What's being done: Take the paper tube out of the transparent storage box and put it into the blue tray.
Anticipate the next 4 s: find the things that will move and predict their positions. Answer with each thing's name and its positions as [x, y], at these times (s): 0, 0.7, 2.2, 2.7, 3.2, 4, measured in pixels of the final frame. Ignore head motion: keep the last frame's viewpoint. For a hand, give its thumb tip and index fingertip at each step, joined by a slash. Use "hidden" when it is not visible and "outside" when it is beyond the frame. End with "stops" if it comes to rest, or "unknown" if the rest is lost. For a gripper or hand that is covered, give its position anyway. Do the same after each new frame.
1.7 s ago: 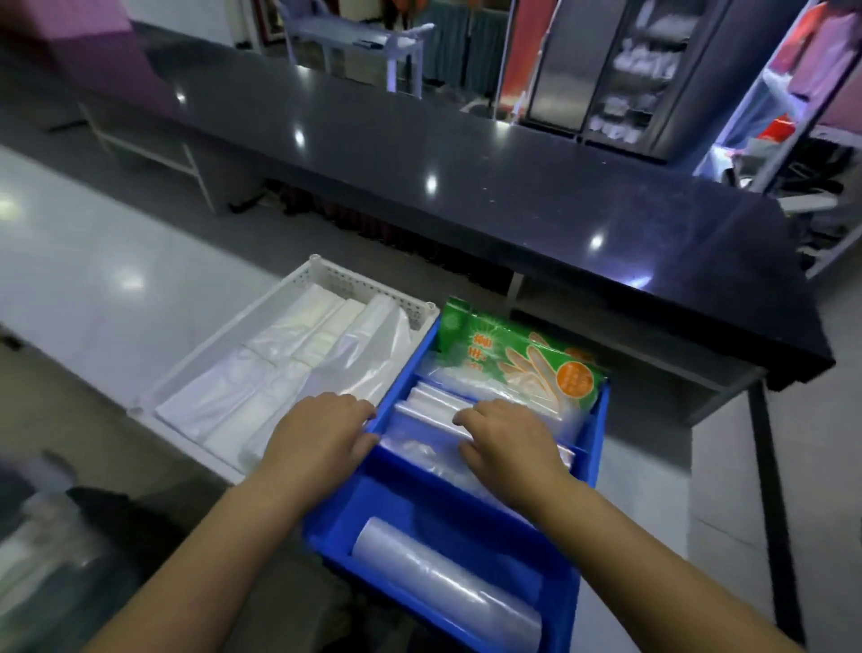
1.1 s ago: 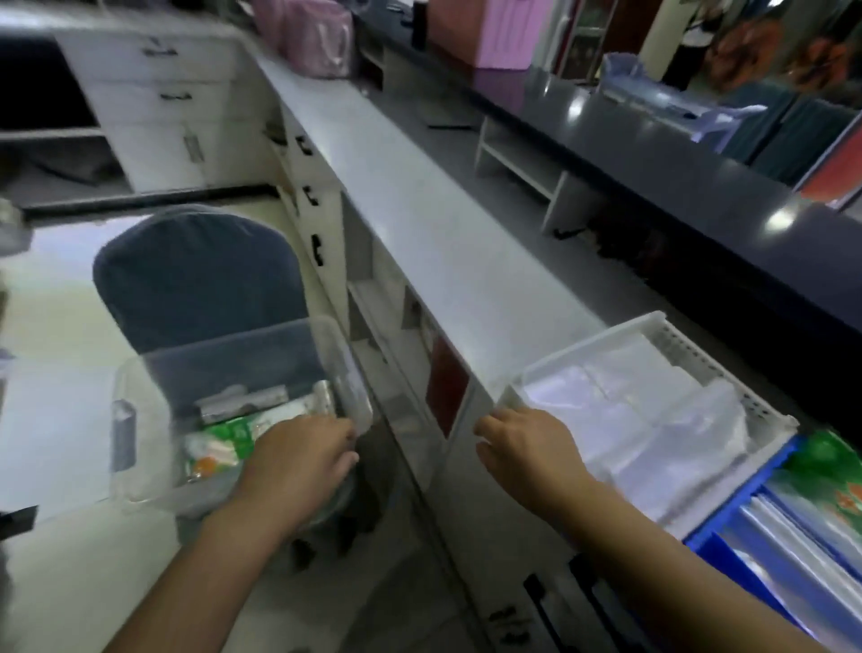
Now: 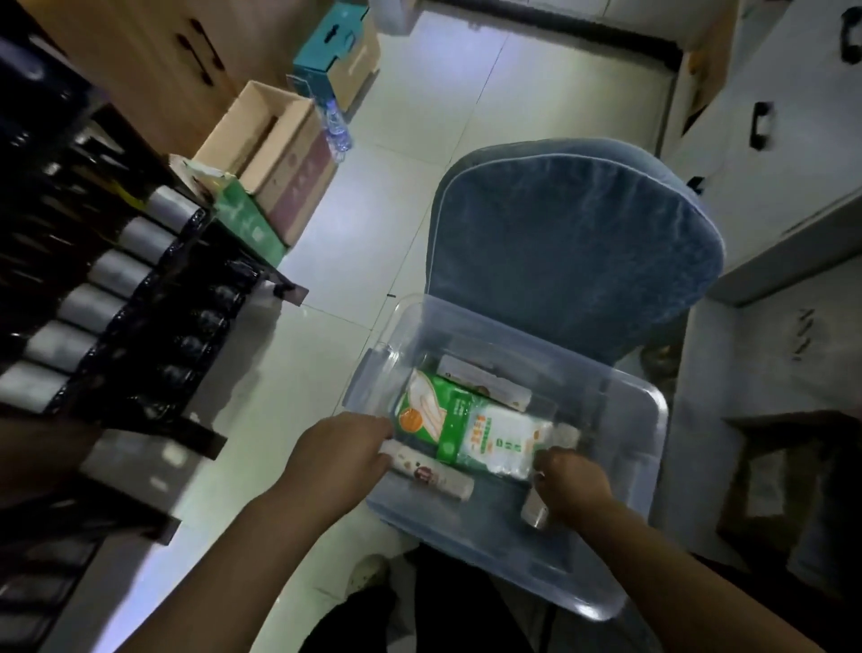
white printed paper tube: [548, 478] [541, 482] [398, 373] [375, 376] [375, 422] hidden
white printed paper tube: [485, 382] [485, 382] [471, 377] [453, 392] [481, 469] hidden
left hand: [390, 448]/[398, 430] [439, 428]/[444, 412] [394, 399]/[373, 373] [367, 409]/[347, 385] [341, 481]/[326, 421] unknown
right hand: [537, 473]/[534, 463] [546, 434]/[552, 419] [485, 372]/[492, 381] [455, 419]/[469, 421] [508, 539]/[493, 544] unknown

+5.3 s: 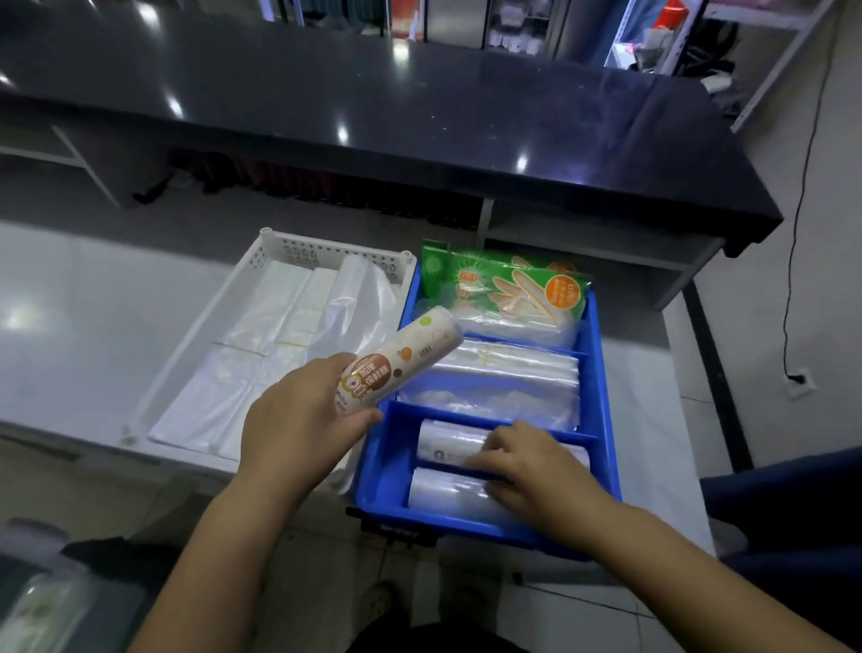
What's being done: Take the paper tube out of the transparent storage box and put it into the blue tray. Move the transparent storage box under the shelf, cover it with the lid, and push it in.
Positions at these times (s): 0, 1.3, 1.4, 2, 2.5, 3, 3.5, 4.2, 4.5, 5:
transparent storage box: [40, 592] [40, 592] [40, 592] [40, 592] [40, 592] [40, 592] [40, 592] [40, 592] outside outside
white printed paper tube: [395, 362] [532, 517] [533, 516] [479, 572] [479, 572] [479, 572] hidden hidden hidden hidden
white printed paper tube: [496, 448] [524, 467] [524, 467] [524, 467] hidden hidden hidden hidden hidden hidden
plain cling film roll: [478, 499] [636, 406] [637, 408] [546, 388] [512, 470] [514, 464] stops
left hand: [382, 412]/[366, 370] [487, 504]/[498, 450] [489, 511]/[499, 453] [463, 457]/[459, 433] [378, 402]/[379, 395] [274, 480]/[267, 475] outside outside outside outside
right hand: [480, 483]/[457, 459] [606, 389]/[652, 304] [607, 389]/[654, 307] [521, 424]/[539, 334] [434, 477]/[409, 411] [414, 462]/[420, 453] outside outside outside outside

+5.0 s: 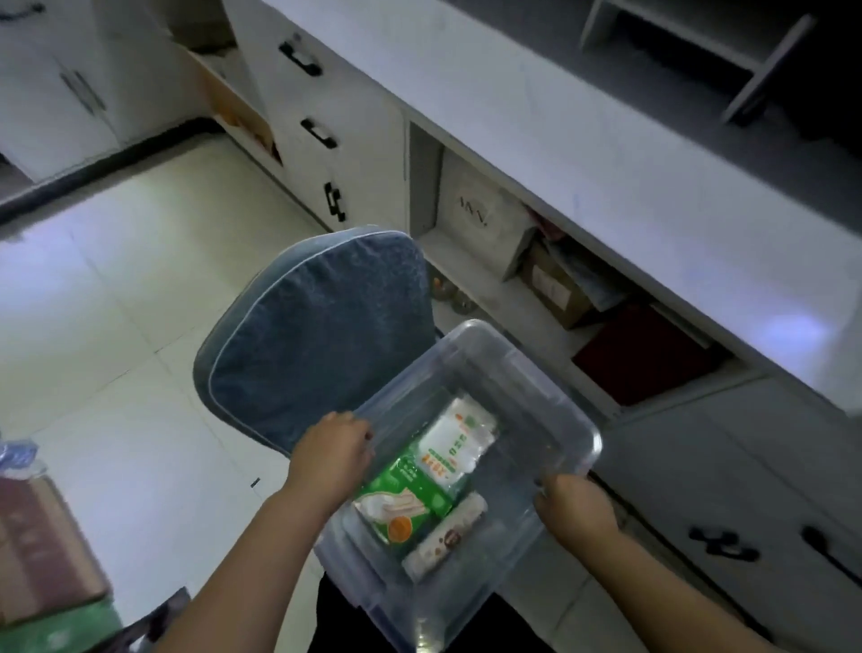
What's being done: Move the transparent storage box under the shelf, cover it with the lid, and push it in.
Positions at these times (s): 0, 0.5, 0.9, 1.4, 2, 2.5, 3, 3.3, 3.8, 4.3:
transparent storage box: [455, 482] [446, 499] [435, 507] [506, 622] outside outside outside outside outside outside
left hand: [369, 443]/[370, 431] [376, 407]/[380, 390] [393, 408]/[380, 398] [528, 524]/[515, 511] outside outside outside outside outside outside
right hand: [540, 487]/[544, 490] [507, 547]/[510, 543] [512, 565]/[524, 566] outside outside outside unknown

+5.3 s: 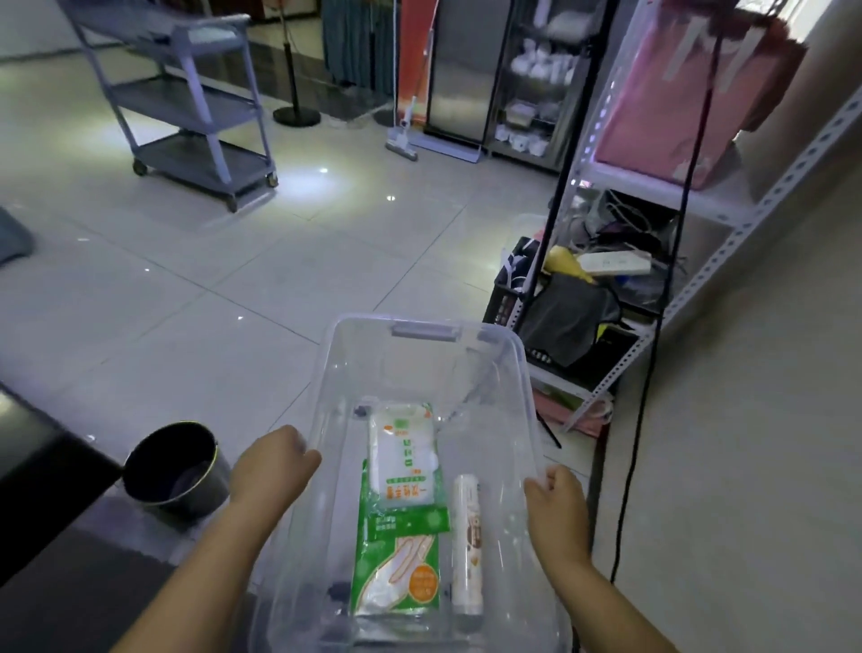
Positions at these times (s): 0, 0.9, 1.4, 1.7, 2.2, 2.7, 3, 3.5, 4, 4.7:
transparent storage box: [420, 491] [358, 233] [369, 163] [383, 139] [433, 131] [479, 150] [489, 173] [486, 224] [488, 242] [489, 244]
left hand: [303, 452]/[295, 460] [290, 215]/[286, 214] [318, 146]/[315, 145] [343, 119]/[339, 117] [410, 107]/[407, 110] [464, 134]/[460, 134] [470, 165]/[466, 164] [469, 215]/[467, 212] [469, 232]/[467, 231] [503, 211]/[502, 208]
right hand: [532, 482]/[533, 492] [415, 222]/[417, 225] [415, 156]/[417, 161] [424, 138]/[425, 140] [468, 138]/[470, 140] [507, 163]/[509, 163] [512, 185]/[512, 182] [505, 239]/[509, 243] [507, 261]/[512, 264] [524, 212]/[530, 214]

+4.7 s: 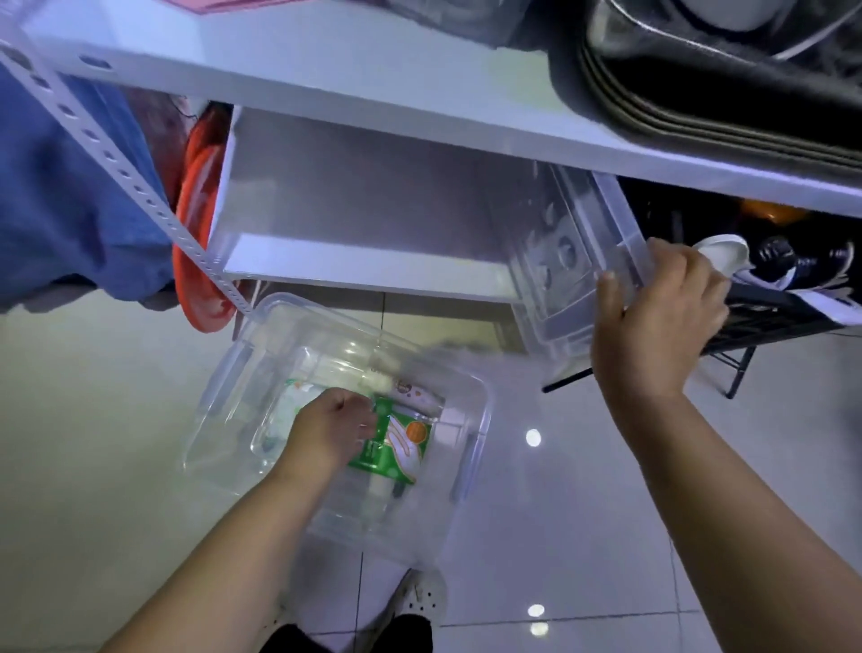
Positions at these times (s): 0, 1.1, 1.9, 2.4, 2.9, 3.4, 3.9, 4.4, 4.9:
transparent storage box: [343, 424] [343, 424] [343, 424] [343, 424] [350, 428] [342, 422] [369, 464] [426, 438] [435, 360]
transparent box lid: [572, 256] [333, 404] [346, 408] [344, 407] [360, 411] [351, 409] [373, 438] [419, 397] [443, 349]
left hand: [364, 403]/[373, 409] [289, 510]/[282, 517] [309, 520]/[309, 520] [312, 517]/[315, 525] [231, 385]/[197, 389] [235, 372]/[215, 374] [209, 400]/[195, 404] [176, 280]/[151, 277] [239, 249]/[252, 199]
right hand: [614, 273]/[650, 244] [422, 515]/[432, 487] [448, 456]/[480, 476] [459, 460]/[469, 476] [464, 456]/[471, 463] [456, 456]/[459, 466] [509, 486]/[510, 499] [620, 486]/[620, 504] [586, 448]/[595, 492]

